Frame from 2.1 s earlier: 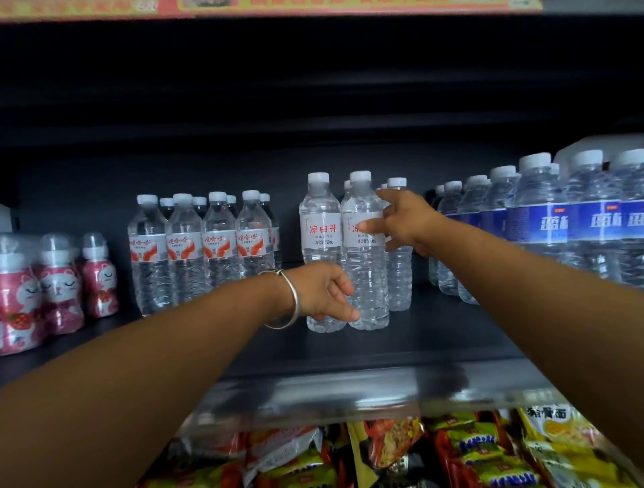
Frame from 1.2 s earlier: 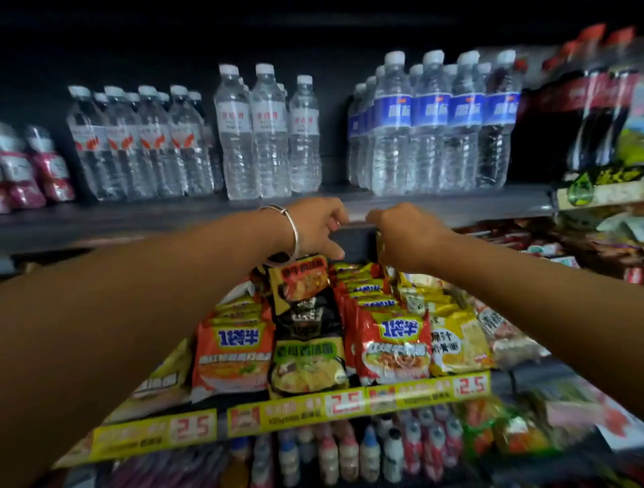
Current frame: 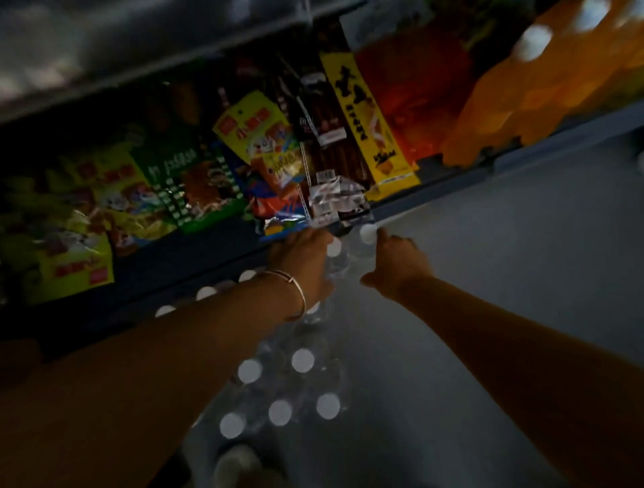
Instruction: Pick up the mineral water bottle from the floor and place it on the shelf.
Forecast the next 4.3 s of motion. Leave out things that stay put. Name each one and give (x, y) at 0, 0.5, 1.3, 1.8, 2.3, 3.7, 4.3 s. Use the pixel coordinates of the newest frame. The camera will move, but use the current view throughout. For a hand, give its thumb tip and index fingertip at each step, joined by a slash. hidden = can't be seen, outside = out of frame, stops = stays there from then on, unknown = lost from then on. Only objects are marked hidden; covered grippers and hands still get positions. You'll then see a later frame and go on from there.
left hand: (334, 284)/(332, 235) (330, 271)/(322, 227) unknown
right hand: (360, 278)/(379, 232) (354, 254)/(367, 229) unknown

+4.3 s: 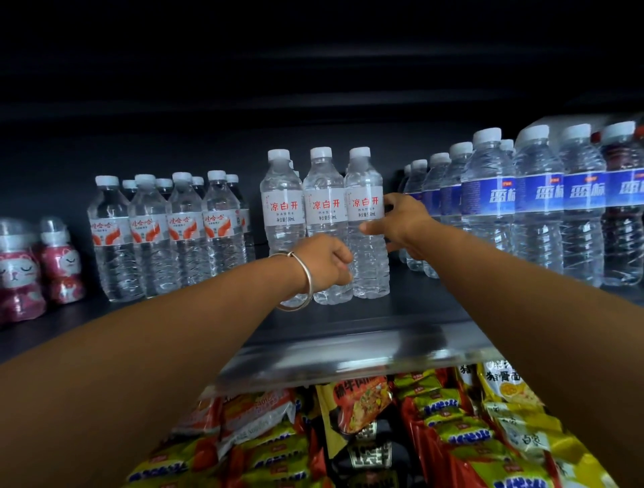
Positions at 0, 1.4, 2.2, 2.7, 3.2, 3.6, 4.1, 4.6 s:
clear water bottle with white label and red characters: outside outside outside outside outside outside (319, 206) (276, 229)
left hand: (350, 279)/(353, 262) outside outside outside outside outside/(400, 482) (283, 286)/(277, 264) (277, 295)/(260, 283)
right hand: (357, 230)/(368, 210) outside outside outside outside (474, 439)/(444, 370) (312, 152)/(305, 144) (279, 194)/(275, 179)

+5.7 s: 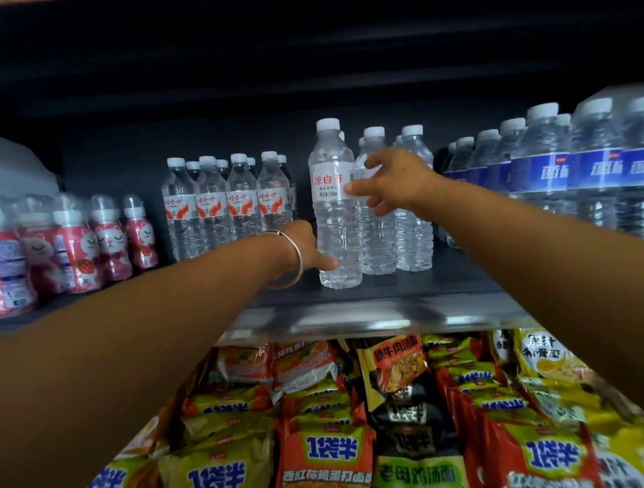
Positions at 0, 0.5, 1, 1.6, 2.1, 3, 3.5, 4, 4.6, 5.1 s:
clear water bottle with white label and red characters: outside outside outside outside outside outside (558, 356) (422, 181) (384, 203) (383, 201)
left hand: (339, 265)/(316, 262) (445, 354)/(427, 313) outside outside outside outside (531, 354)/(498, 337) (397, 240)/(381, 230) (378, 255)/(373, 245) (387, 260)/(382, 252)
right hand: (343, 190)/(361, 167) (481, 344)/(459, 306) outside outside outside outside (521, 269)/(509, 263) (411, 118)/(423, 113) (387, 156)/(385, 139) (387, 176)/(383, 150)

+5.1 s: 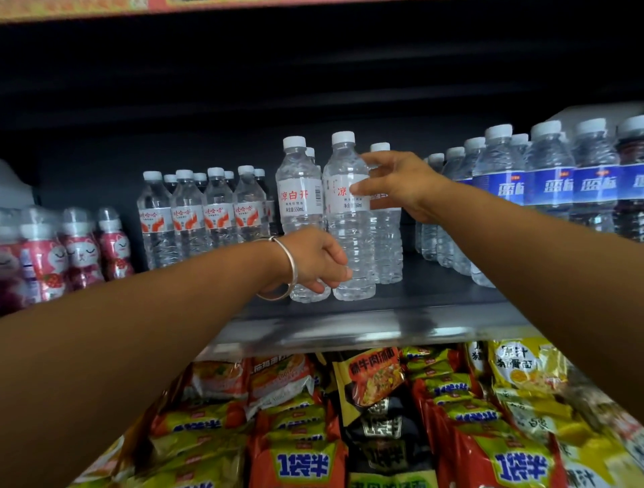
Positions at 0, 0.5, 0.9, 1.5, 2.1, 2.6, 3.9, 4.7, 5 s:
clear water bottle with white label and red characters: (348, 216) (351, 204) stops
clear water bottle with white label and red characters: outside outside outside outside outside outside (431, 222) (401, 216) (396, 217)
left hand: (350, 274)/(347, 266) (415, 344)/(409, 325) outside outside outside outside (410, 294)/(394, 262) (390, 257)/(385, 237) (382, 258)/(380, 240)
right hand: (351, 192)/(349, 167) (425, 299)/(421, 278) outside outside outside outside (420, 146)/(419, 165) (388, 164)/(390, 170) (384, 178)/(394, 172)

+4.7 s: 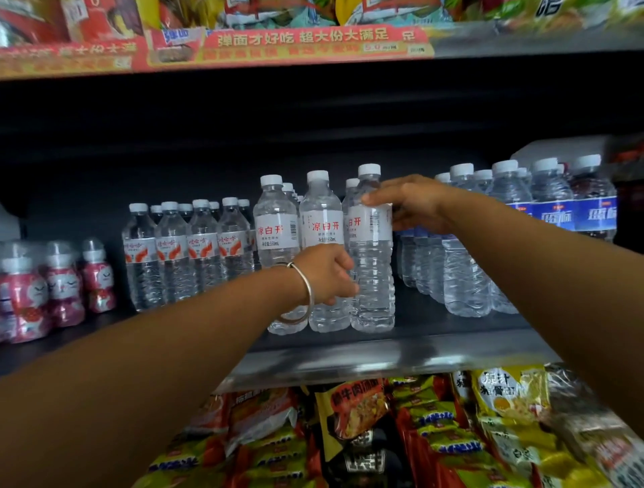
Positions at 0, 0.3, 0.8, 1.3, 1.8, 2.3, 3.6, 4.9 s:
clear water bottle with white label and red characters: (371, 250) (367, 250) (365, 249) (367, 235) stops
clear water bottle with red swirl label: outside outside outside outside outside outside outside (137, 241)
left hand: (360, 290)/(356, 269) (353, 290)/(352, 272) (351, 290)/(353, 274) (382, 320)/(383, 300) outside outside outside (93, 302)/(113, 285)
right hand: (357, 201)/(361, 206) (355, 214)/(366, 207) (359, 230)/(360, 203) (386, 268)/(400, 221) outside outside outside (117, 176)/(143, 198)

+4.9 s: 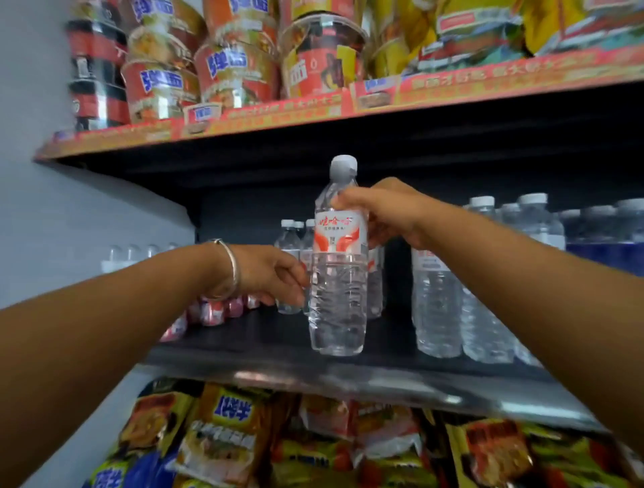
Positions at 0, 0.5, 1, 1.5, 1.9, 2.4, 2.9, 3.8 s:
clear water bottle with red swirl label: (339, 257) (277, 261) (273, 271) stops
left hand: (297, 303)/(308, 290) (275, 308)/(276, 298) (275, 311)/(276, 300) (277, 310)/(277, 300) (279, 311)/(274, 298) (362, 421)/(345, 367) outside outside
right hand: (331, 203)/(338, 220) (272, 233)/(282, 235) (266, 245)/(282, 239) (265, 251)/(284, 243) (298, 280)/(300, 261) (405, 437)/(387, 377) outside unknown

